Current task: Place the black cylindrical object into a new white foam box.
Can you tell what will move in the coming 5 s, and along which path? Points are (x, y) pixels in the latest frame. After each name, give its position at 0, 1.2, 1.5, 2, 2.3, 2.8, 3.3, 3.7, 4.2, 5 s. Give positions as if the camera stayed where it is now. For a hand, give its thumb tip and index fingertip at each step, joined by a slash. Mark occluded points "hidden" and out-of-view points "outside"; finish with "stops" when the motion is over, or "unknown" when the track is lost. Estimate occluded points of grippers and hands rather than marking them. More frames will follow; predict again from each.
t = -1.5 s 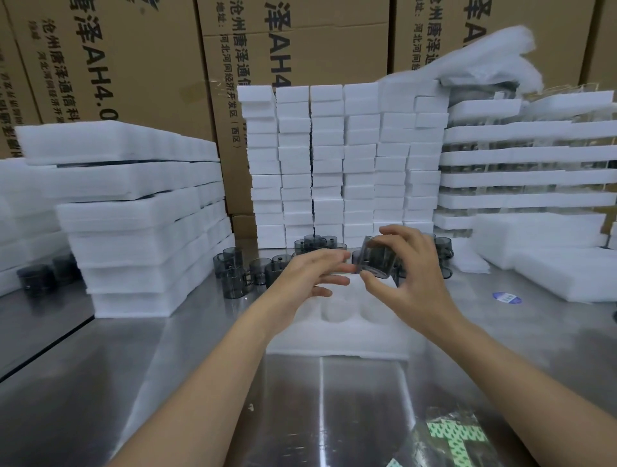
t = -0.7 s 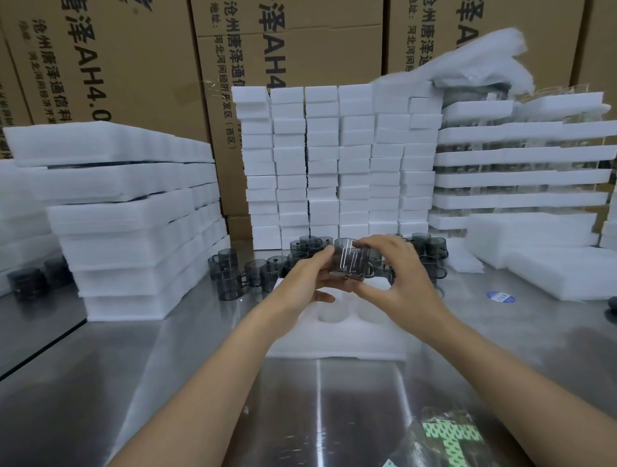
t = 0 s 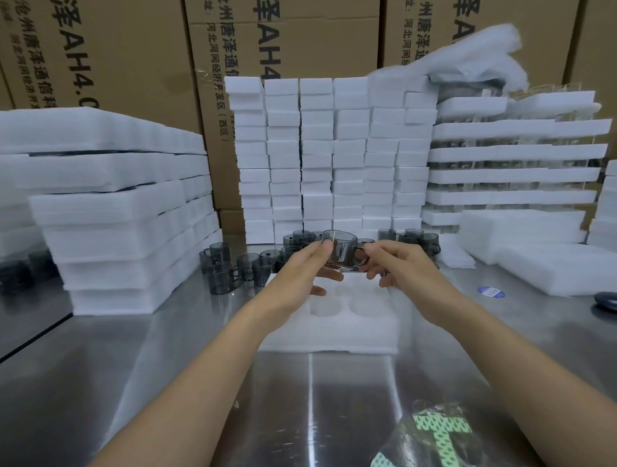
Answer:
smoky black glass cup with handle: (340, 248) (352, 281) (347, 283) stops
smoky black glass cup with handle: (221, 279) (221, 279) (222, 271) (223, 278) (255, 230) (295, 208) (302, 222) (316, 241) (342, 247) (359, 238)
left hand: (326, 239)/(343, 247) (292, 248)/(296, 258) (230, 277)/(226, 254) (231, 283)/(226, 274) (260, 244)/(236, 210) (304, 217)/(284, 198) (289, 213)/(317, 236) (328, 235)/(322, 231) (340, 241)/(342, 243) (343, 237)/(353, 248)
right hand: (365, 247)/(358, 260) (359, 285)/(356, 275) (356, 279)/(349, 274) (352, 279)/(336, 274) (350, 281)/(334, 278) (350, 281)/(335, 279) (347, 277)/(330, 279) (347, 271)/(360, 221) (347, 270)/(359, 234) (347, 262)/(365, 224)

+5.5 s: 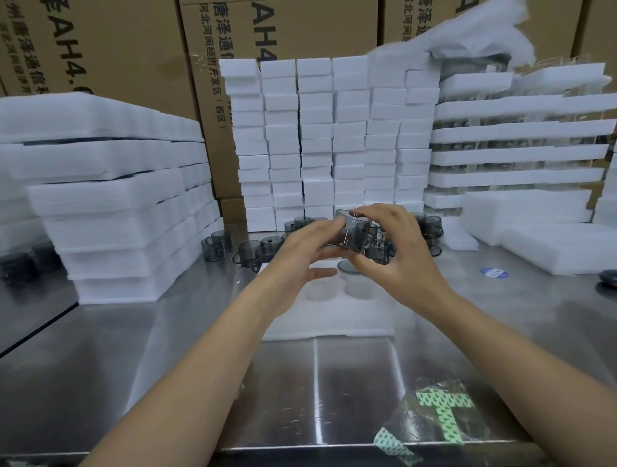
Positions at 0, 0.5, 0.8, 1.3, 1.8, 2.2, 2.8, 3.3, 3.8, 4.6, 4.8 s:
smoky black glass cup with handle: (353, 232) (324, 229) (329, 238) (319, 247) (317, 258) (324, 266) (316, 270) stops
left hand: (341, 219)/(348, 225) (328, 231)/(330, 224) (327, 235)/(320, 214) (326, 265)/(319, 227) (321, 270)/(316, 233) (323, 266)/(329, 245) (311, 251)/(313, 232) (259, 267)/(256, 268) (263, 267)/(240, 261) (252, 279)/(242, 282) (254, 279)/(242, 278)
right hand: (349, 255)/(353, 214) (366, 249)/(359, 215) (357, 250)/(350, 235) (349, 260)/(334, 239) (351, 272)/(331, 254) (340, 279)/(327, 269) (347, 255)/(338, 258) (360, 260)/(354, 262) (360, 260)/(355, 265) (359, 262)/(356, 254) (363, 251)/(356, 258)

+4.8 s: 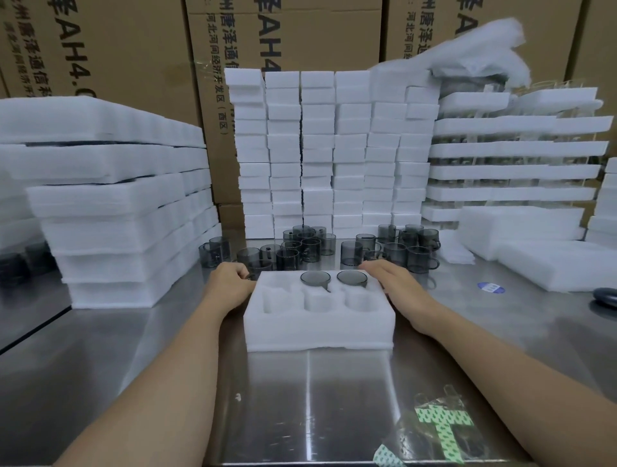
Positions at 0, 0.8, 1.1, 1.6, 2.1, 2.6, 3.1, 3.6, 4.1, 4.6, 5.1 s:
smoky black glass cup with handle: hidden (290, 216) (298, 203) (302, 192) (310, 197) (312, 210) (322, 218) (320, 212) (322, 229) (327, 233) (323, 225)
left hand: (252, 287)/(240, 286) (293, 236)/(266, 240) (298, 220)/(276, 224) (301, 214)/(277, 202) (292, 192)/(294, 201) (297, 194)/(307, 215) (309, 237)/(316, 195) (324, 228)/(309, 193) (322, 242)/(319, 203) (325, 250)/(318, 209) (324, 245)/(319, 211)
right hand: (363, 262)/(355, 269) (341, 244)/(340, 226) (319, 261)/(318, 206) (320, 258)/(317, 206) (321, 250)/(329, 192) (313, 234)/(333, 187) (323, 232)/(338, 198) (328, 227)/(341, 192) (326, 244)/(334, 210) (326, 249)/(334, 212) (332, 222)/(330, 210)

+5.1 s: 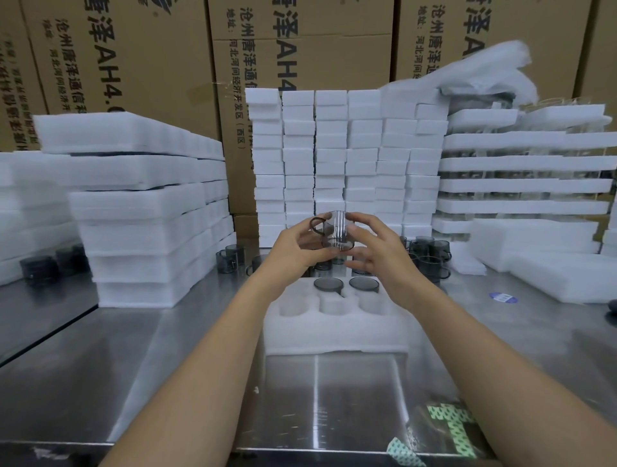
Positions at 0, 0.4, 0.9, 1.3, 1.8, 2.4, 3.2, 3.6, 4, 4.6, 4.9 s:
smoky black glass cup with handle: (337, 230) (362, 232) (352, 244) (364, 286) (369, 295) (365, 305) stops
smoky black glass cup with handle: hidden hidden hidden hidden hidden hidden (387, 274) (369, 245) (317, 222) (329, 220) (324, 226)
left hand: (338, 250)/(333, 218) (316, 274)/(316, 266) (301, 272)/(298, 276) (290, 274)/(292, 279) (291, 272)/(294, 277) (290, 270)/(299, 282) (287, 271)/(301, 284) (309, 256)/(312, 237) (323, 238)/(311, 203) (332, 239)/(319, 205) (326, 242)/(326, 204)
right hand: (346, 227)/(344, 217) (354, 231)/(376, 242) (346, 230)/(361, 230) (347, 275)/(359, 283) (349, 250)/(355, 279) (315, 271)/(315, 250) (384, 285)/(389, 267) (368, 247)/(374, 250) (332, 245)/(327, 225) (337, 255)/(340, 214) (340, 252)/(348, 207)

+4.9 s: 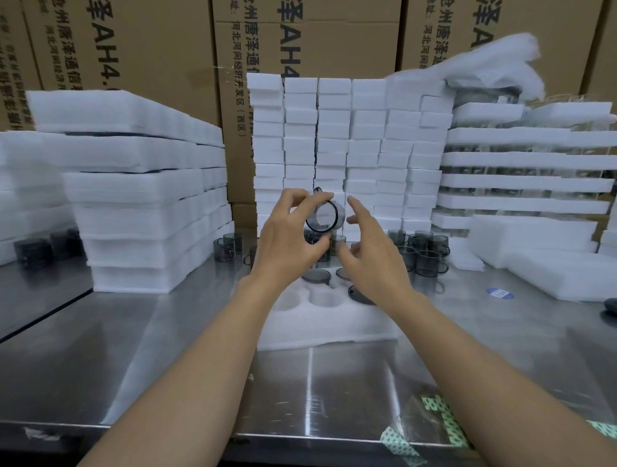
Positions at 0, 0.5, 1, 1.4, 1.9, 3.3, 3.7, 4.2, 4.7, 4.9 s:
smoky black glass cup with handle: (324, 216) (327, 217) (331, 219) (326, 221) (328, 216) (325, 245) (328, 274) (325, 288) (324, 291) (324, 293)
left hand: (325, 232)/(326, 193) (323, 235)/(326, 197) (343, 221)/(324, 211) (316, 202)/(330, 211) (309, 199)/(333, 229) (321, 236)/(323, 230) (313, 253)/(330, 262) (318, 240)/(326, 255) (308, 227)/(315, 236) (310, 229)/(316, 237)
right hand: (339, 242)/(349, 197) (334, 248)/(338, 203) (323, 244)/(344, 198) (326, 230)/(337, 209) (317, 242)/(341, 204) (328, 229)/(336, 247) (321, 257)/(341, 269) (328, 295)/(338, 279) (321, 302)/(325, 282) (315, 291)/(323, 282)

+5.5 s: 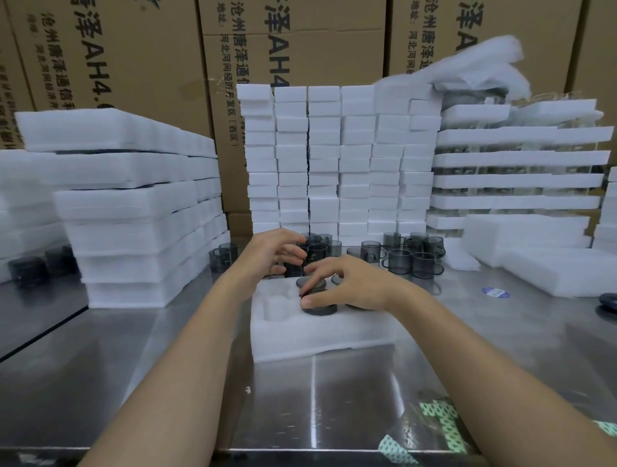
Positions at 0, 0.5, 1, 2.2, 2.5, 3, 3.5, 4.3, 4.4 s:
smoky black glass cup with handle: hidden (258, 267) hidden (254, 270) (243, 287) (242, 296) (237, 295) (229, 292) (229, 292)
smoky black glass cup with handle: hidden (275, 262) hidden (276, 264) (270, 273) (266, 276) hidden hidden hidden
smoky black glass cup with handle: (399, 261) (399, 261) hidden (392, 266) (395, 278) (393, 279) (393, 279) hidden hidden
smoky black glass cup with handle: (423, 266) (423, 266) (423, 266) (414, 265) (414, 270) (414, 280) (400, 253) (336, 244) (330, 244)
left hand: (298, 233)/(305, 241) (257, 234)/(266, 237) (280, 251)/(283, 251) (272, 273)/(272, 258) (258, 278)/(264, 274) (257, 276)/(254, 266) (272, 253)/(275, 236) (327, 266)/(322, 227) (325, 266)/(322, 227)
right hand: (300, 303)/(298, 290) (262, 318)/(268, 280) (364, 244)/(358, 267) (393, 269)/(382, 253) (392, 280)/(383, 261) (393, 294)/(396, 254) (379, 263)/(397, 225) (328, 264)/(340, 216) (330, 262)/(342, 215)

